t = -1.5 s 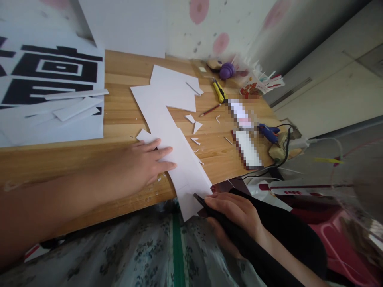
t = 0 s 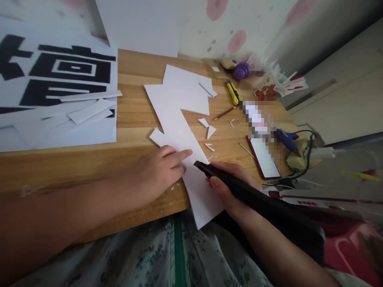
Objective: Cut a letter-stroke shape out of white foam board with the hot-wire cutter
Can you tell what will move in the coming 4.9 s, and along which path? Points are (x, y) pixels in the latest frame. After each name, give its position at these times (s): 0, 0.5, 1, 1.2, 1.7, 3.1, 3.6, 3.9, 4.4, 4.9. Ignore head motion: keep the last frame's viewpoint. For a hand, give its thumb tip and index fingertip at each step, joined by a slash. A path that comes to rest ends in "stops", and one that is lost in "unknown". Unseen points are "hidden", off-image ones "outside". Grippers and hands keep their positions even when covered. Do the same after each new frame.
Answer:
black utility knife: (259, 204) (251, 194) (248, 200) (245, 204) (252, 222) (325, 252) (279, 220) (256, 226) (253, 235) (251, 231)
long white foam board piece with tab: (183, 151) (182, 149) (181, 148) (181, 148) (181, 147) (184, 151) (184, 149) (180, 147) (182, 153) (197, 154)
right hand: (210, 177)/(211, 164) (206, 173)/(205, 162) (203, 176)/(202, 165) (203, 179)/(201, 169) (209, 191)/(206, 181) (260, 222)/(255, 205) (231, 196)/(227, 174) (224, 190)/(226, 170) (208, 219)/(221, 181) (209, 208)/(228, 178)

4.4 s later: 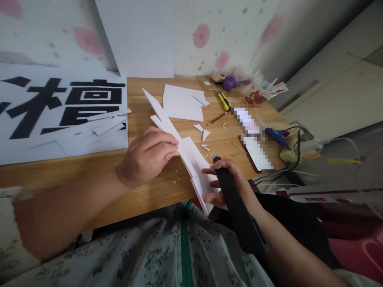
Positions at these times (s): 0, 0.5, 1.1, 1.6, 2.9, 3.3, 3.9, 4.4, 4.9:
black utility knife: (238, 207) (237, 205) (220, 217) (273, 181) (232, 175) (222, 163) (222, 163) (210, 218) (210, 237)
long white foam board piece with tab: (178, 148) (190, 148) (192, 145) (187, 161) (192, 154) (186, 149) (181, 145) (185, 145) (186, 146)
short white foam board strip: (201, 171) (201, 171) (201, 171) (201, 171) (171, 189) (170, 187) (176, 188) (180, 179) (187, 175)
left hand: (175, 149)/(177, 153) (175, 149)/(176, 153) (182, 151)/(178, 134) (180, 155)/(183, 143) (166, 176)/(176, 163) (160, 184)/(180, 165) (165, 186)/(180, 165) (164, 167)/(176, 150) (171, 171)/(183, 162)
right hand: (202, 199)/(213, 170) (203, 191)/(218, 167) (199, 187)/(208, 178) (221, 172)/(218, 166) (207, 171)/(206, 168) (207, 163)/(203, 162) (207, 165)/(202, 163) (177, 237)/(157, 206) (171, 235)/(163, 205)

